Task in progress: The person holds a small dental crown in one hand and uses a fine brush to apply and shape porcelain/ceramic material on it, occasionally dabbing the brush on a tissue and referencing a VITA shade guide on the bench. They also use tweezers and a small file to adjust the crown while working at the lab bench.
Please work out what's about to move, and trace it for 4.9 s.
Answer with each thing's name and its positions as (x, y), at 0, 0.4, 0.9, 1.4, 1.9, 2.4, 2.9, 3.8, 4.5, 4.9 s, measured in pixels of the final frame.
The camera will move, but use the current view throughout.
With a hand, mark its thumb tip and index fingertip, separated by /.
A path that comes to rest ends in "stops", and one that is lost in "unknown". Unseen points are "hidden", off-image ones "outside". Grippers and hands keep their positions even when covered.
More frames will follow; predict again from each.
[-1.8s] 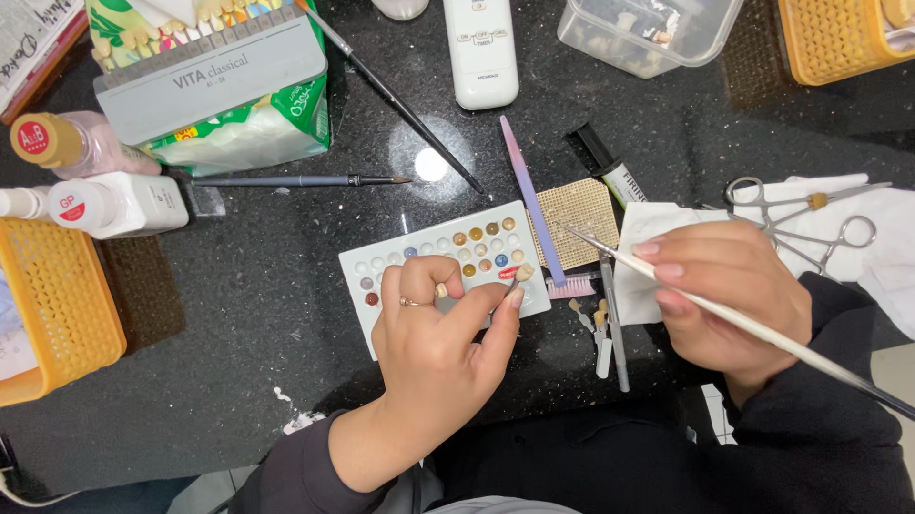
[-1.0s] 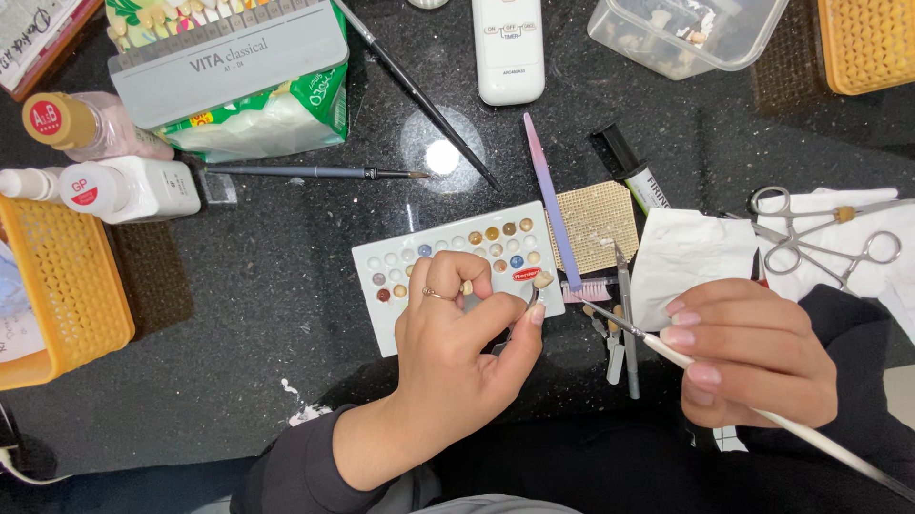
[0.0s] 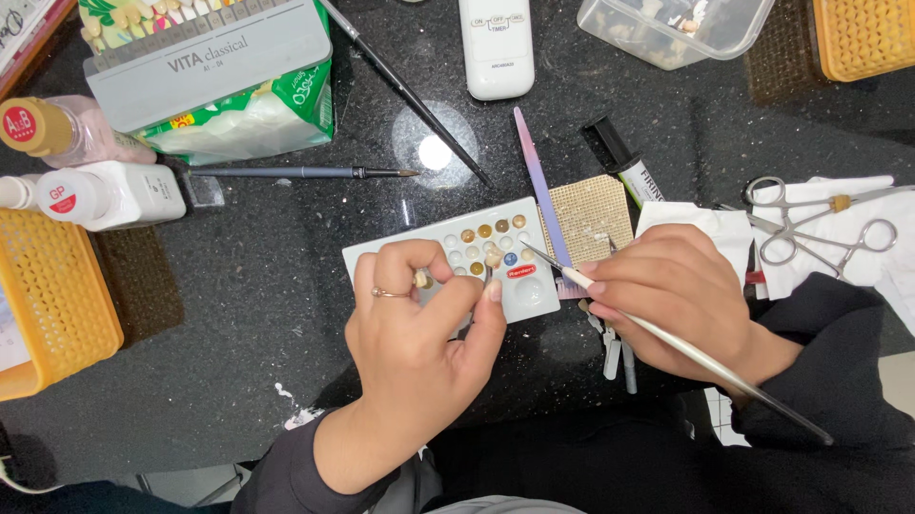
white-handled fine brush: (676, 343) (671, 332) (662, 325) (658, 324) (745, 336) (717, 414) (702, 410) stops
curved metal tweezers: (479, 296) (483, 298) (489, 302) (495, 304) (500, 305) (524, 303) stops
small dental crown: (493, 257) (499, 260) (506, 261) (511, 265) (516, 269) (539, 284) (543, 291) stops
right hand: (593, 303)/(602, 287) (584, 288)/(590, 272) (582, 280)/(585, 266) (581, 283)/(581, 270) (686, 317)/(697, 304) (659, 405)/(676, 361) (649, 410)/(661, 360) (643, 417)/(656, 365) (643, 419)/(655, 370) (646, 424)/(662, 370)

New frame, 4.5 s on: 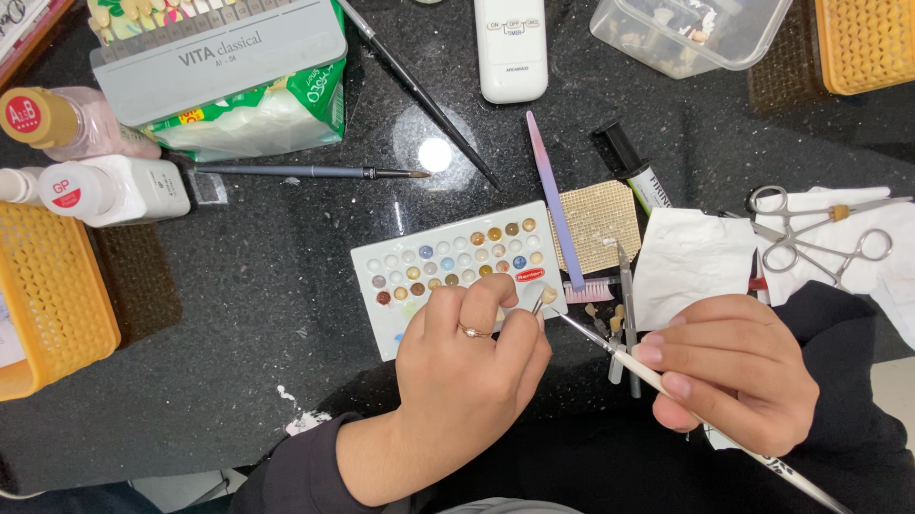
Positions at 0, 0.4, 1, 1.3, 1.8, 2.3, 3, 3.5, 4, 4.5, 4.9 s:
white-handled fine brush: (701, 411) (704, 415) (702, 413) (705, 412) (701, 412) (747, 417) (566, 410) (581, 391) (670, 403) (698, 320) (670, 311)
curved metal tweezers: (535, 310) (535, 309) (535, 312) (535, 311) (528, 315) (520, 319) (519, 323) (522, 306) (510, 311) (468, 293) (464, 297)
small dental crown: (549, 296) (547, 295) (550, 296) (548, 297) (540, 288) (530, 279) (525, 236) (528, 216) (525, 232) (485, 192) (490, 193)
right hand: (650, 423)/(662, 373) (653, 427)/(669, 373) (651, 423)/(666, 371) (653, 424)/(666, 373) (649, 420)/(664, 374) (611, 403)/(626, 420) (520, 391)/(498, 404) (535, 382)/(521, 387) (602, 441)/(590, 413) (628, 329)/(601, 271) (586, 316)/(574, 267)

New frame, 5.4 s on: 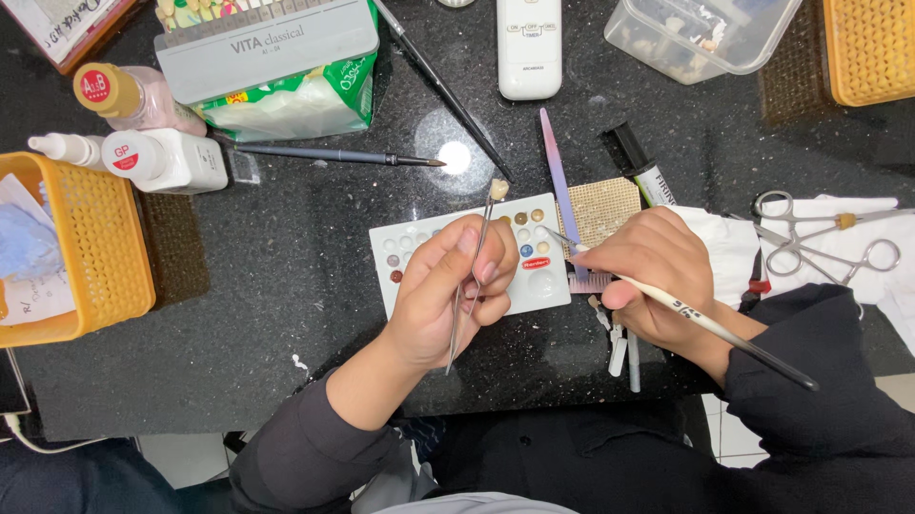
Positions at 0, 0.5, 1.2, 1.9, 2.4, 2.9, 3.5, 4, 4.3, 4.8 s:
white-handled fine brush: (679, 307) (732, 389) (703, 393) (691, 357) (681, 334) (686, 345) (692, 349) (693, 354) stops
curved metal tweezers: (469, 283) (517, 342) (532, 355) (509, 313) (493, 278) (498, 290) (508, 306) stops
small dental crown: (497, 188) (569, 269) (580, 287) (541, 223) (517, 184) (534, 201) (554, 226) stops
left hand: (468, 232)/(478, 275) (524, 290)/(529, 335) (542, 312)/(543, 345) (512, 258)/(524, 295) (496, 222)/(504, 259) (503, 235)/(515, 271) (518, 256)/(527, 293) stops
right hand: (596, 302)/(588, 260) (676, 364)/(690, 343) (673, 394)/(692, 358) (628, 323)/(640, 306) (613, 295)/(621, 278) (616, 304)/(626, 289) (625, 309)/(636, 291) (624, 314)/(638, 295) stops

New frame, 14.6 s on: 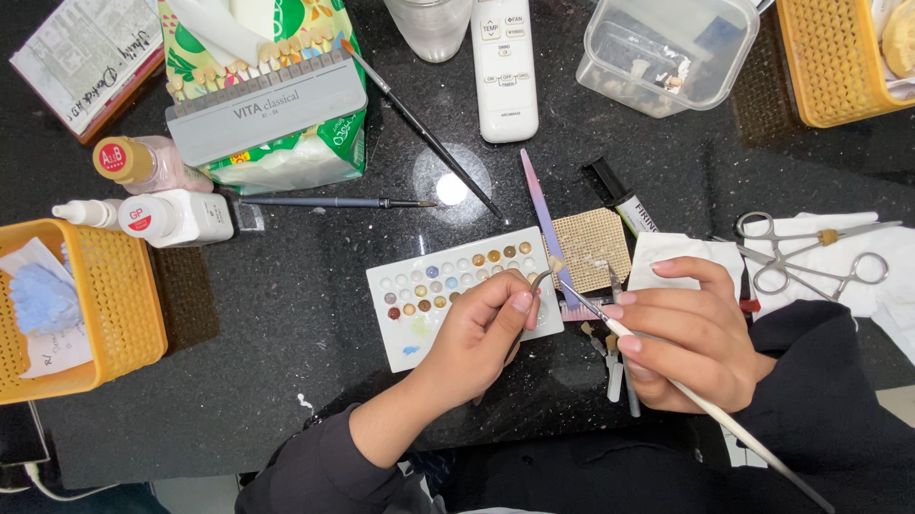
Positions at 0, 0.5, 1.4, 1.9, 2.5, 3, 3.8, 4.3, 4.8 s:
white-handled fine brush: (695, 397) (700, 398) (729, 398) (719, 418) (692, 414) (705, 411) (704, 414) (722, 408) (710, 394)
right hand: (623, 345)/(632, 336) (635, 348)/(644, 340) (654, 366)/(661, 337) (632, 382)/(633, 360) (609, 382)/(612, 360) (625, 380)/(622, 354) (623, 386)/(620, 356) (641, 371)/(645, 347) (640, 345)/(644, 335)

